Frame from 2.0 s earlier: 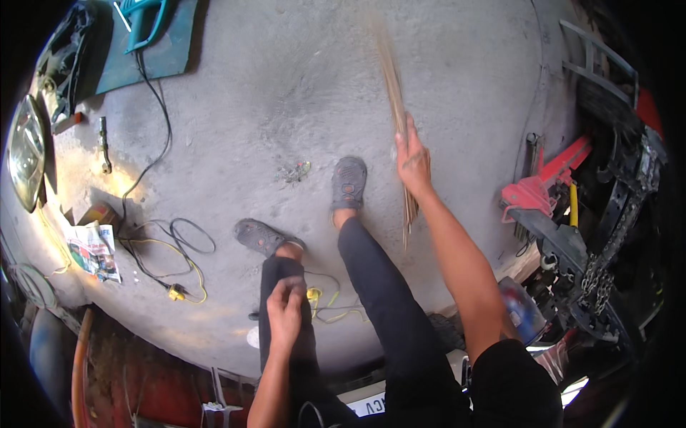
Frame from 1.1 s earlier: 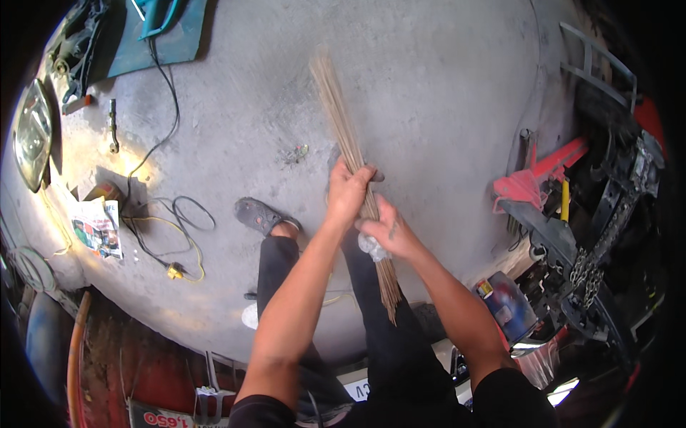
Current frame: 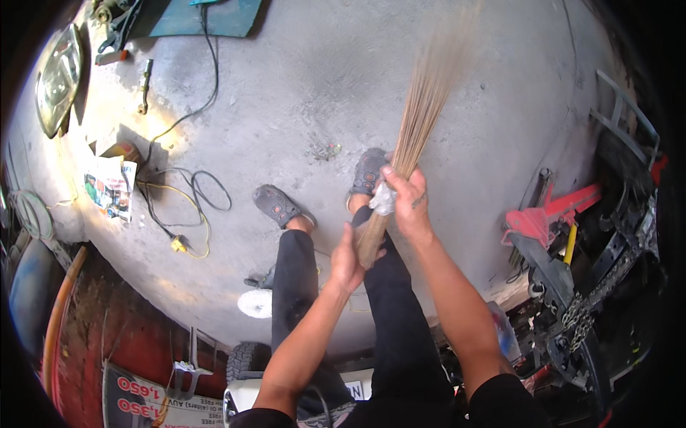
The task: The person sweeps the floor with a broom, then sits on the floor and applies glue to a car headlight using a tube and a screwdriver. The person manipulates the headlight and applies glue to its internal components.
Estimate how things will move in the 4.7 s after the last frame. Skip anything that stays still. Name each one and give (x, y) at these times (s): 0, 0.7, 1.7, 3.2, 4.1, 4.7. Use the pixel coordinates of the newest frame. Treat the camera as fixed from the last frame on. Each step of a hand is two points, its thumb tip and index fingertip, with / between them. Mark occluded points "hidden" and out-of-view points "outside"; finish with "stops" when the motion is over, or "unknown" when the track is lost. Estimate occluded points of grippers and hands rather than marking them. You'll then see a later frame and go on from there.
stick broom: (412, 144) (382, 74) (416, 153) (306, 196) (388, 118) (339, 181)
left hand: (349, 222)/(372, 224) (335, 223)/(343, 220) (329, 229)/(336, 223) (306, 233)/(311, 227) (314, 224)/(318, 219) (310, 249)/(315, 244)
right hand: (391, 166)/(390, 160) (380, 82)/(380, 64) (411, 167)/(418, 146) (307, 205)/(307, 184) (381, 122)/(388, 105) (346, 189)/(332, 167)

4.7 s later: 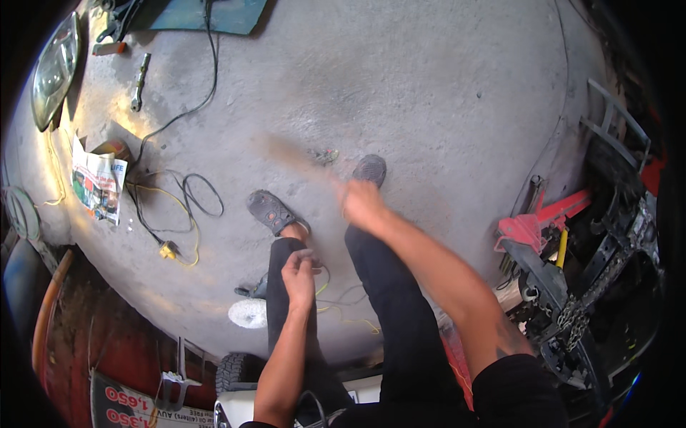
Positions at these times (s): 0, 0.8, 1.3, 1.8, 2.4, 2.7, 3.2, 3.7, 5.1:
stick broom: (338, 186) (324, 166) (349, 175) (292, 207) (360, 181) (387, 146) (388, 102) (404, 65) (312, 172)
left hand: (307, 257)/(312, 251) (278, 328)/(274, 316) (270, 327)/(268, 315) (281, 328)/(277, 317) (305, 326)/(299, 318) (306, 324)/(298, 315) (301, 325)/(296, 314) (302, 326)/(297, 317) (284, 327)/(281, 317)
right hand: (345, 194)/(330, 171) (316, 161)/(323, 156) (340, 161)/(338, 162) (287, 213)/(292, 189) (371, 199)/(366, 179) (408, 163)/(401, 147) (391, 110)/(392, 99) (410, 90)/(409, 70) (307, 163)/(314, 158)

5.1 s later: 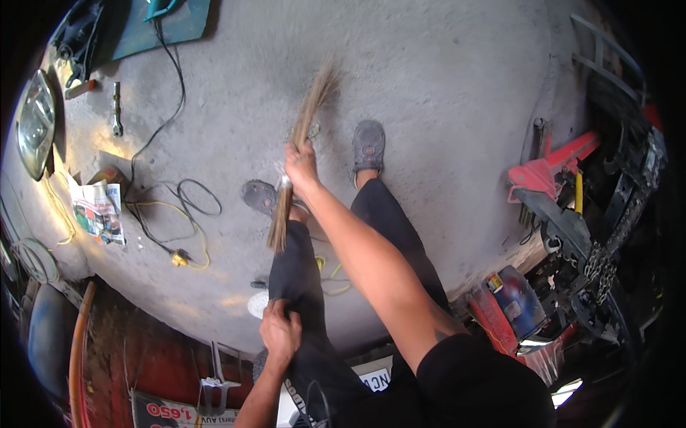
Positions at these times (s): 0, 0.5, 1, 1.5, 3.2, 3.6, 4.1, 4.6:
stick broom: (296, 152) (310, 156) (369, 174) (310, 390) hidden hidden hidden hidden
left hand: (291, 313)/(287, 302) (283, 312)/(280, 302) (311, 303)/(304, 290) (373, 411)/(369, 391) unknown
right hand: (288, 144)/(296, 137) (302, 148)/(308, 139) (344, 248)/(339, 235) outside/(362, 373) unknown

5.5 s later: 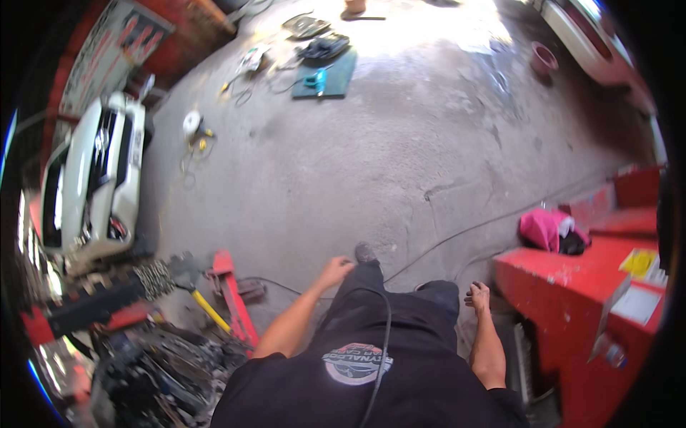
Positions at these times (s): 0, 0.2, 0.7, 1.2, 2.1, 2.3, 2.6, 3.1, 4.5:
left hand: (351, 264)/(349, 262) (312, 263)/(311, 262) (284, 241)/(287, 243) (235, 193)/(239, 196) (212, 59)/(217, 59) (225, 39)/(230, 36) (244, 29)/(251, 29) (241, 13)/(242, 16) (302, 8)/(307, 9)
right hand: (470, 285)/(472, 282) (461, 255)/(462, 253) (393, 190)/(399, 195) (286, 79)/(290, 78) (253, 49)/(256, 49) (248, 37)/(252, 34) (253, 40)/(260, 36) (224, 29)/(230, 30) (230, 95)/(233, 99)

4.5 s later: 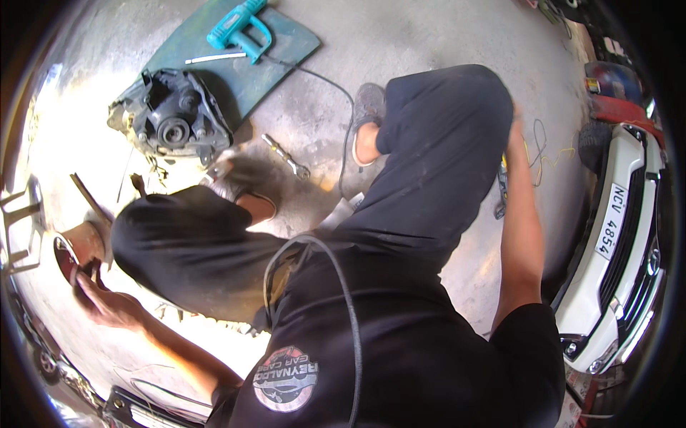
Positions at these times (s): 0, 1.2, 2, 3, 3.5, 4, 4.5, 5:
small orange and white glue box: (218, 169) (218, 169) (218, 169) (218, 169) (218, 169) (239, 189) (295, 110) (340, 107)
rusty tin can: hidden (385, 193) hidden hidden (357, 162) stops
left hand: (86, 267)/(86, 255) (363, 228)/(368, 231) (246, 285)/(247, 282) (333, 243)/(321, 234) (208, 195)/(196, 194) (240, 191)/(228, 192) (314, 132)/(282, 102) (343, 121)/(323, 104)
right hand: (498, 91)/(489, 85) (460, 160)/(457, 167) (454, 80)/(444, 78) (410, 139)/(398, 136) (305, 132)/(287, 128) (315, 132)/(296, 126) (323, 121)/(291, 98) (361, 118)/(340, 89)

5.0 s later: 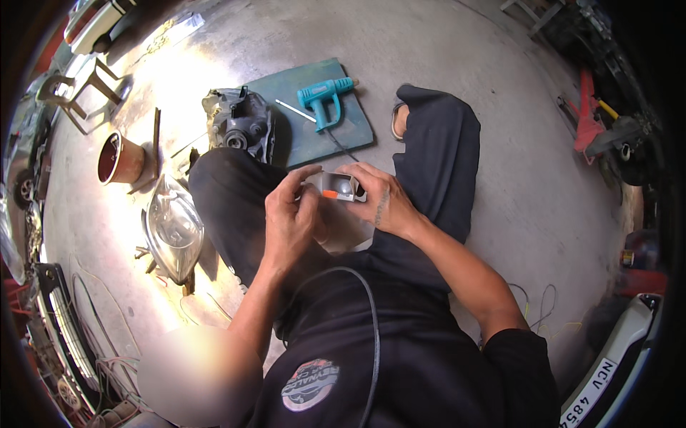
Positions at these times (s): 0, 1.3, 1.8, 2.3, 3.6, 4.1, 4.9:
small orange and white glue box: (341, 187) (331, 185) (339, 186) (334, 191) (324, 202) (318, 196) (301, 177)
small white glue bottle: hidden hidden hidden (340, 174) (345, 151) (341, 148) (338, 157)
left hand: (322, 188)/(319, 173) (324, 204)/(325, 168) (320, 204)/(325, 171) (330, 209)/(327, 179) (321, 211)/(314, 194) (315, 156)/(312, 152) (353, 165)/(349, 152)
right hand: (348, 200)/(341, 171) (346, 190)/(346, 190) (344, 192)/(343, 185) (352, 178)/(352, 169) (357, 146)/(356, 139) (353, 142)/(352, 134) (350, 146)/(349, 143)

